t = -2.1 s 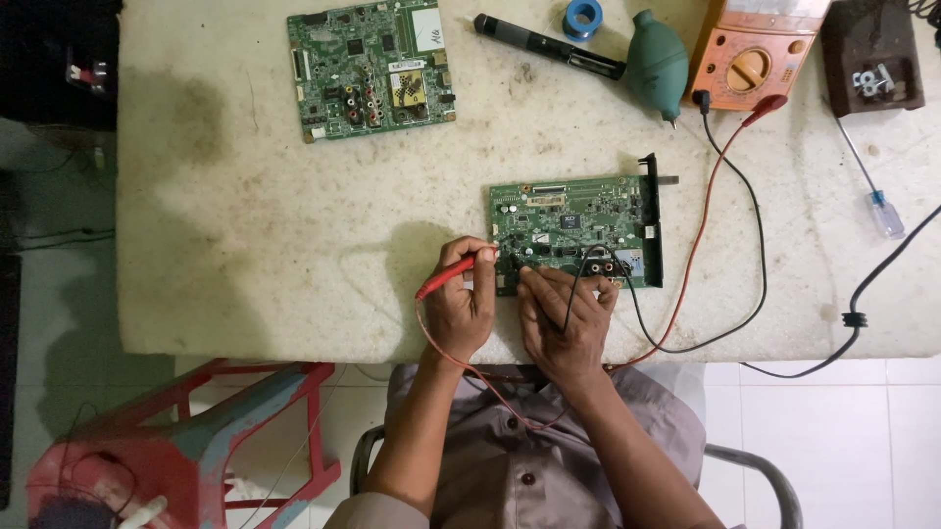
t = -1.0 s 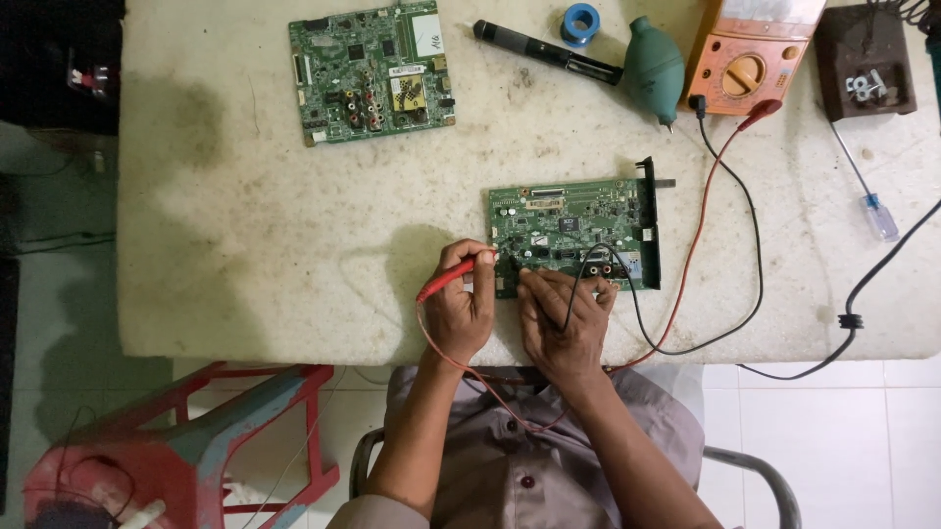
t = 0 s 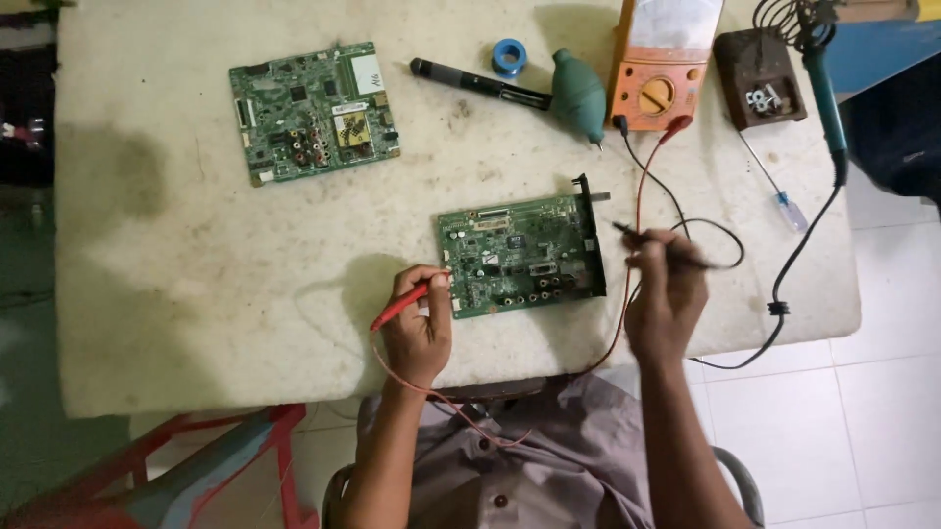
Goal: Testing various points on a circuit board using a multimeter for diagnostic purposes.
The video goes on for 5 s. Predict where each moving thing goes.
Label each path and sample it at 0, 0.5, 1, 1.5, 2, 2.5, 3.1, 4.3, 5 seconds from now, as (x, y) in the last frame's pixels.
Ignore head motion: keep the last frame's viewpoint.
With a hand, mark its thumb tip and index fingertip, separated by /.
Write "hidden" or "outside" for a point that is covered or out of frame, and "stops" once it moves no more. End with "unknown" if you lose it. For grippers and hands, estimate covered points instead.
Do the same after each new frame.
green circuit board with black side bracket: (519, 254) (519, 254) (519, 254) (519, 254) (519, 254) (519, 254) (519, 254) (518, 225) (518, 223)
red multimeter probe: (403, 301) (405, 299) (405, 301) (405, 302) (406, 303) (404, 339) (546, 377) (496, 307) (492, 303)
black multimeter probe: (659, 247) (588, 176) (468, 160) (439, 170) (459, 178) (497, 200) stops
left hand: (439, 277)/(440, 272) (439, 278)/(440, 274) (440, 277)/(441, 274) (442, 278)/(441, 275) (443, 278)/(442, 274) (444, 308)/(443, 292) (501, 361)/(501, 331) (435, 212)/(438, 203) (432, 215)/(435, 192)
right hand: (651, 243)/(648, 237) (586, 180)/(594, 160) (485, 178)/(480, 164) (463, 194)/(461, 184) (472, 208)/(463, 208) (536, 228)/(543, 213) (536, 380)/(546, 375) (482, 294)/(485, 289) (475, 292)/(480, 279)

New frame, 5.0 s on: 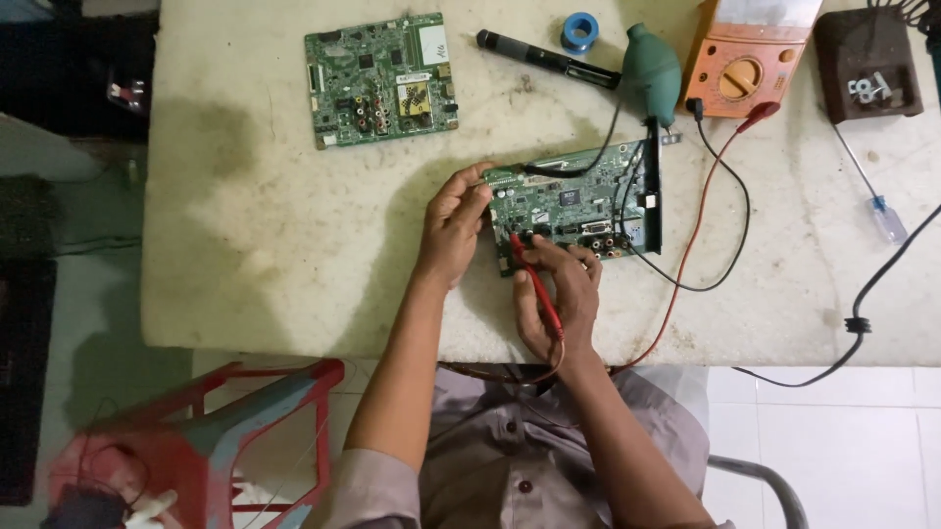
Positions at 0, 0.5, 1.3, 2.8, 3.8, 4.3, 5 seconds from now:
green circuit board with black side bracket: (572, 207) (578, 206) (581, 205) (581, 202) (587, 161) stops
red multimeter probe: (537, 284) (543, 272) (540, 270) (540, 262) (544, 216) stops
left hand: (485, 190)/(491, 167) (494, 183)/(497, 168) (494, 185)/(498, 169) (497, 184)/(499, 153) (505, 145)/(500, 110) stops
right hand: (521, 271)/(526, 258) (527, 265)/(536, 251) (531, 266)/(532, 248) (526, 255)/(529, 238) (534, 210)/(536, 189) stops

